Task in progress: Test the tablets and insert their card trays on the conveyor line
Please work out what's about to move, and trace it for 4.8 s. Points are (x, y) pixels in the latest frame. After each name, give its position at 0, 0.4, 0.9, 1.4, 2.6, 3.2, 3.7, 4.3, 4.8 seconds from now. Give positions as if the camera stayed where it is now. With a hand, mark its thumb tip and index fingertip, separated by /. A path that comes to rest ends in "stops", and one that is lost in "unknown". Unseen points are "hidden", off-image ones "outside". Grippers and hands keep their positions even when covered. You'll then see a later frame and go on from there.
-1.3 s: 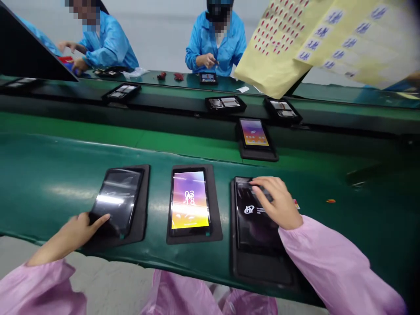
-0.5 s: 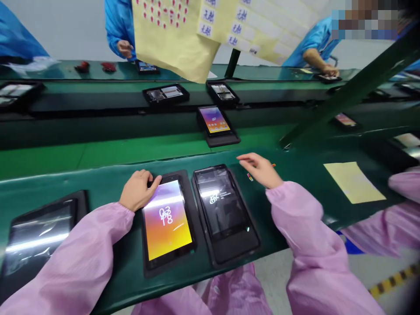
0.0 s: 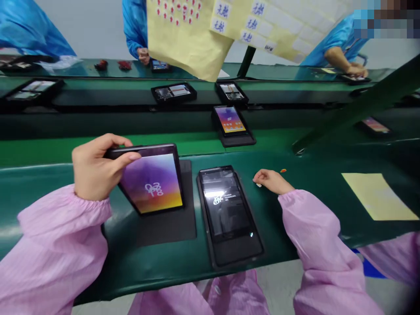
tablet with purple-orange wallpaper: (151, 179) (129, 201) (11, 268) outside (158, 191) (157, 192) (162, 191) (166, 191) (167, 189)
small card with red tab: (258, 184) (233, 165) (100, 188) (98, 184) (146, 154) (147, 155) (150, 153) (154, 154) (154, 154)
left hand: (142, 152)/(133, 149) (148, 174)/(149, 167) (88, 171)/(107, 175) (84, 167)/(102, 174) (138, 178)/(160, 172) (139, 179)/(162, 173) (139, 179)/(158, 174) (140, 178)/(155, 175) (137, 176)/(155, 171)
right hand: (250, 180)/(257, 181) (234, 159)/(240, 160) (110, 180)/(115, 182) (113, 183)/(113, 189) (182, 181)/(179, 162) (179, 194)/(161, 182) (235, 188)/(226, 172) (253, 195)/(245, 182) (246, 217)/(251, 191)

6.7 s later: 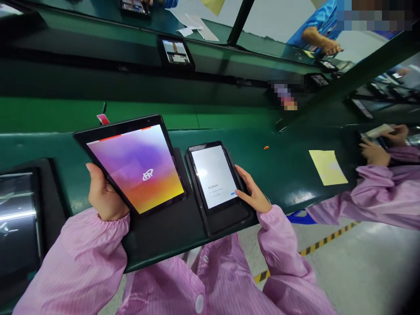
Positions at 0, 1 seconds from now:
small card with red tab: (103, 119) (114, 123)
left hand: (78, 161)/(120, 148) (94, 159)/(124, 149)
right hand: (236, 190)/(238, 167) (227, 173)/(218, 158)

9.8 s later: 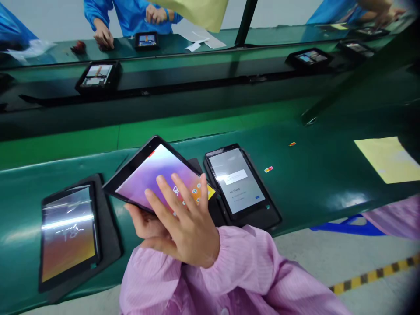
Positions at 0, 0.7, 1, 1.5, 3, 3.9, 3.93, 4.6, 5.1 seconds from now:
tablet with purple-orange wallpaper: hidden (170, 186) (168, 185) (182, 180) (177, 186) (184, 204) (185, 203) (190, 158) (189, 107)
black foam mat: (198, 171) (198, 171) (198, 171) (198, 171) (198, 171) (198, 171) (198, 171) (181, 166) (183, 113)
right hand: (137, 249)/(147, 194) (181, 246)/(176, 214) (210, 227)/(206, 204) (254, 187)/(245, 176) (189, 251)/(184, 218) (257, 190)/(250, 178) (260, 189)/(252, 177) (258, 188)/(251, 170) (259, 189)/(250, 172)

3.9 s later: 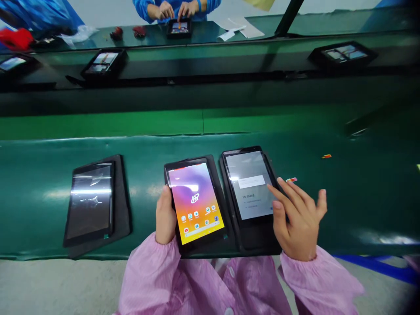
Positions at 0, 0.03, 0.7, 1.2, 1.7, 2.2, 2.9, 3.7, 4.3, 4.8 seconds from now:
tablet with purple-orange wallpaper: (195, 201) (197, 200) (207, 154) (213, 100) (274, 103) stops
black foam mat: (202, 211) (202, 211) (197, 161) (209, 105) (279, 107) stops
left hand: (165, 186)/(176, 184) (166, 190)/(173, 182) (207, 193)/(169, 160) (213, 125)/(188, 99) (223, 149)/(221, 137) (224, 151)/(227, 154) stops
right hand: (275, 202)/(269, 186) (279, 201)/(272, 186) (275, 199)/(271, 178) (277, 201)/(269, 179) (275, 200)/(268, 179) (279, 202)/(270, 179) (272, 220)/(255, 197) (278, 229)/(262, 206) (275, 234)/(260, 212) (279, 237)/(264, 210)

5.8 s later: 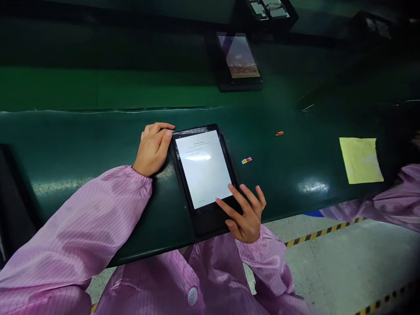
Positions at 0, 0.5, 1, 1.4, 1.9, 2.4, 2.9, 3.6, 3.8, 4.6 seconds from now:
right hand: (228, 222)/(216, 198) (226, 226)/(215, 202) (221, 230)/(211, 202) (218, 231)/(209, 202) (217, 231)/(208, 201) (224, 234)/(213, 204) (228, 236)/(216, 205) (220, 197)/(219, 168) (222, 197)/(221, 167) (212, 168)/(212, 143)

